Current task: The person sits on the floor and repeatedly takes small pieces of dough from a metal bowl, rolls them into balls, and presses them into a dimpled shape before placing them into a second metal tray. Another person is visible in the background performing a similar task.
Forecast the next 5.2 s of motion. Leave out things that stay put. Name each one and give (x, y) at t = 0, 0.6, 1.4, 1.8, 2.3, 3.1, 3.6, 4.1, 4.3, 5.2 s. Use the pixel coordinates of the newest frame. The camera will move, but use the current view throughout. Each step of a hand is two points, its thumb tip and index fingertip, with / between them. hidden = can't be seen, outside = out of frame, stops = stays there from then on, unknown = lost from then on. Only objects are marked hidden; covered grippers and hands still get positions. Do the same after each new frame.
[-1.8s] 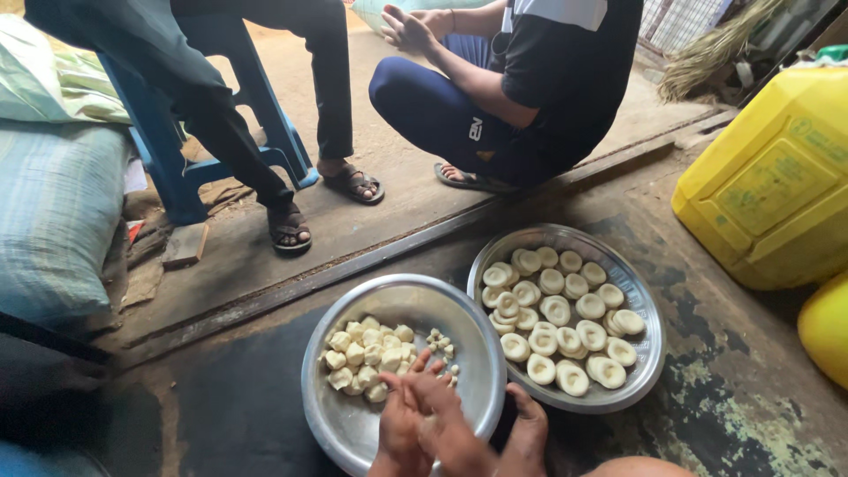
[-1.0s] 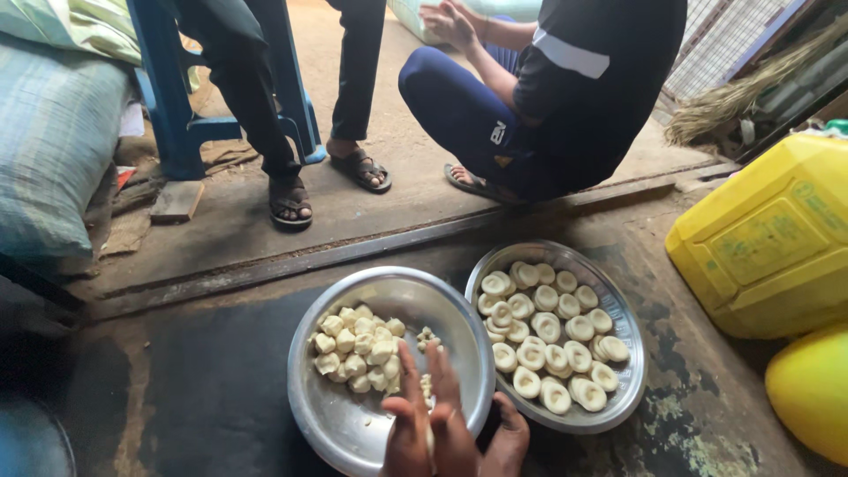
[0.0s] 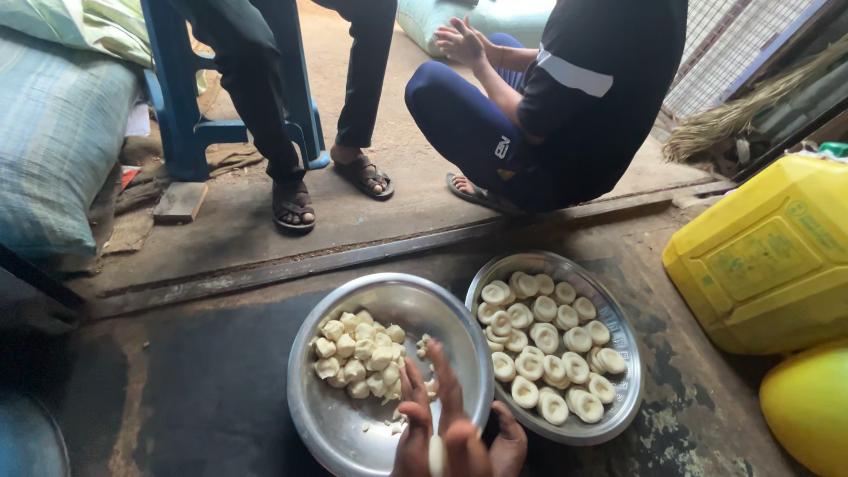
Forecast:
small white dough piece: (436, 454) (435, 451) (433, 382) (409, 409) (441, 461) (394, 413) (511, 331) hidden hidden hidden
small white dough piece: hidden hidden hidden hidden hidden hidden hidden (357, 360) (414, 389) (455, 410)
left hand: (451, 399)/(441, 365) (401, 398)/(419, 361) (390, 379)/(437, 368) (361, 370)/(399, 359) (432, 391)/(468, 380) (379, 350)/(377, 350) (353, 368)/(328, 344) (365, 359)/(357, 350) (401, 370)/(406, 383) (420, 398)/(420, 417)
right hand: (496, 412)/(472, 383) (453, 424)/(435, 366) (437, 398)/(445, 353) (409, 433)/(414, 396) (438, 410)/(433, 394) (405, 420)/(403, 410) (509, 345)/(505, 345) (443, 378)/(445, 368) (426, 392)/(429, 367) (439, 417)/(438, 410)

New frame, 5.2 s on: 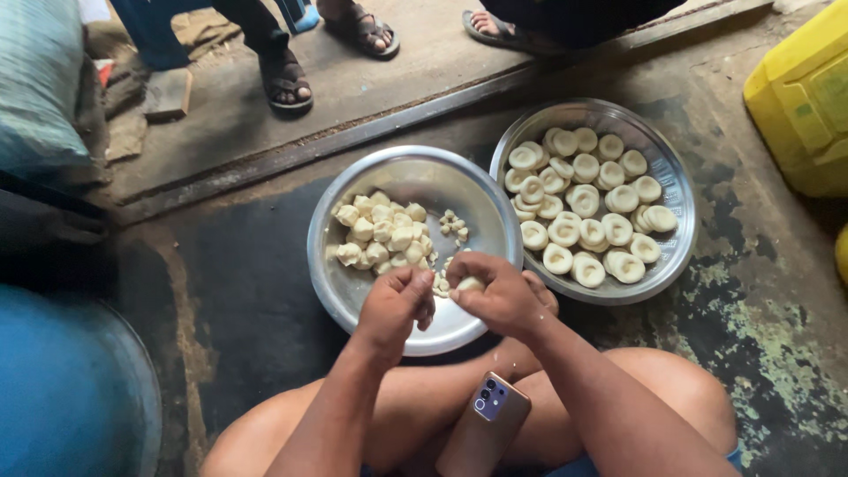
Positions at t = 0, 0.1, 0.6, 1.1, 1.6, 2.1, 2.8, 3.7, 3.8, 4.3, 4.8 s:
small white dough piece: (469, 285) (472, 279) (456, 305) (450, 304) (448, 309) (446, 314) (442, 310) (404, 290) (407, 294) (449, 356) (419, 301)
left hand: (431, 275)/(432, 294) (434, 282)/(438, 277) (432, 277)/(435, 227) (398, 280)/(427, 227) (396, 276)/(417, 223) (420, 273)/(412, 225) (410, 271)/(417, 220) (355, 252)/(395, 235) (367, 250)/(412, 239) (441, 310)/(455, 271) (414, 241)/(429, 235)
right hand: (451, 293)/(450, 286) (466, 266)/(461, 272) (461, 281)/(452, 215) (444, 282)/(435, 226) (452, 301)/(436, 231) (463, 290)/(440, 226) (482, 278)/(453, 217) (405, 328)/(402, 288) (414, 326)/(408, 295) (432, 321)/(425, 266) (435, 290)/(423, 284)

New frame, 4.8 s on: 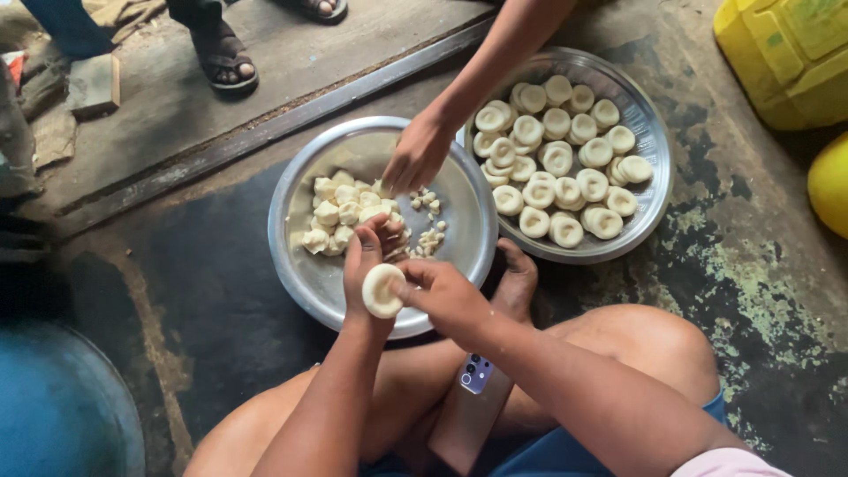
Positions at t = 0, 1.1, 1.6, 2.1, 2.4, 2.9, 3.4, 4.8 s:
small white dough piece: hidden (338, 239) (423, 249) (413, 250) (418, 240) (415, 268) (411, 301) (412, 299)
left hand: (369, 228)/(386, 219) (335, 239)/(326, 237) (407, 240)/(410, 262) (388, 238)/(399, 264) (386, 259)/(390, 246) (367, 283)/(397, 224) (357, 288)/(379, 219) (377, 269)/(373, 218)
right hand: (394, 279)/(383, 272) (440, 224)/(441, 213) (419, 267)/(410, 231) (400, 262)/(399, 251) (409, 237)/(409, 237) (407, 272)/(393, 211) (412, 272)/(402, 198) (432, 281)/(393, 212)

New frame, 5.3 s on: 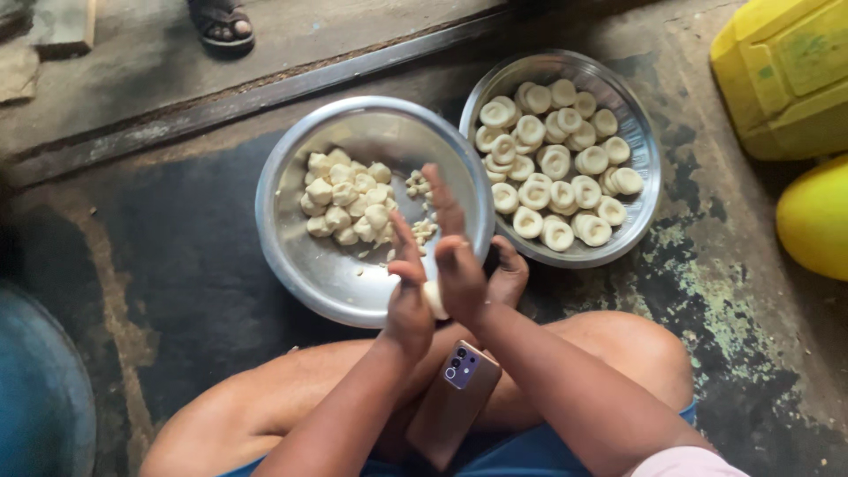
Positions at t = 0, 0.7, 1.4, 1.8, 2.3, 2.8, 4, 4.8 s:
small white dough piece: (435, 298) (435, 278) (380, 276) (418, 329) (419, 343) (439, 250) hidden hidden
small white dough piece: hidden hidden hidden hidden hidden hidden (393, 237) (434, 260)
left hand: (406, 262)/(392, 215) (390, 256)/(426, 225) (317, 242)/(357, 216) (409, 272)/(442, 261) (439, 264)/(443, 249) (363, 241)/(336, 221) (386, 242)/(385, 244) (399, 242)/(402, 270)
right hand: (447, 254)/(428, 183) (489, 255)/(459, 176) (377, 322)/(378, 275) (406, 313)/(396, 262) (428, 304)/(408, 241) (443, 253)/(444, 243) (410, 275)/(410, 233) (412, 271)/(417, 259)

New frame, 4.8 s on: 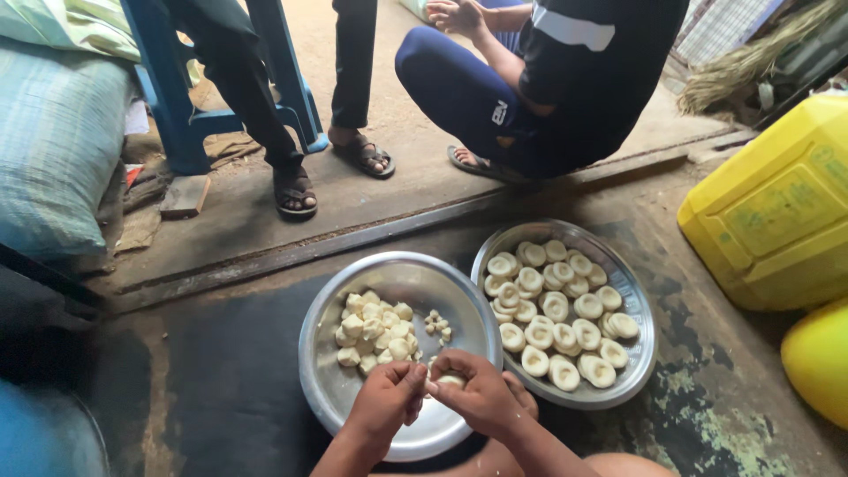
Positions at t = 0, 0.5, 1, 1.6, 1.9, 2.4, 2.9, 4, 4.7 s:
small white dough piece: (449, 383) (415, 416) (423, 411) (433, 405) (441, 402) (427, 407) (441, 403) (399, 387) (437, 445)
left hand: (421, 365)/(422, 391) (406, 370)/(411, 335) (398, 388)/(421, 339) (396, 377)/(403, 330) (421, 382)/(411, 331) (410, 374)/(401, 326) (430, 381)/(423, 333) (354, 353)/(391, 339) (421, 398)/(442, 368)
right hand: (430, 391)/(435, 382) (447, 393)/(435, 352) (430, 411)/(414, 344) (442, 388)/(431, 334) (463, 371)/(440, 317) (455, 384)/(428, 335) (456, 374)/(436, 327) (398, 428)/(402, 386) (409, 416)/(410, 363)

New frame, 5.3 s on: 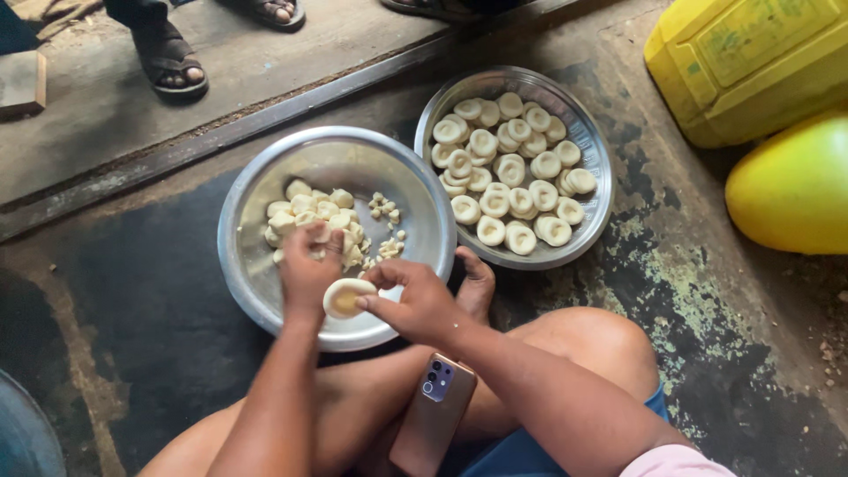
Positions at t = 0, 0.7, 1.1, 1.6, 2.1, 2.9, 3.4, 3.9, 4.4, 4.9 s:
small white dough piece: (348, 298) (441, 164) stops
small white dough piece: hidden hidden hidden hidden hidden (366, 316) (376, 274) (411, 271) (378, 316) (364, 326)
left hand: (333, 234)/(321, 226) (295, 254)/(284, 247) (337, 211)/(330, 210) (607, 133)/(594, 130) (508, 204)/(499, 204) (351, 304)/(354, 318) (349, 265)/(362, 301) (355, 279)/(365, 264) (322, 316)/(331, 232) (347, 301)/(303, 232)
right hand: (362, 298)/(363, 282) (408, 226)/(414, 214) (365, 282)/(368, 259) unknown

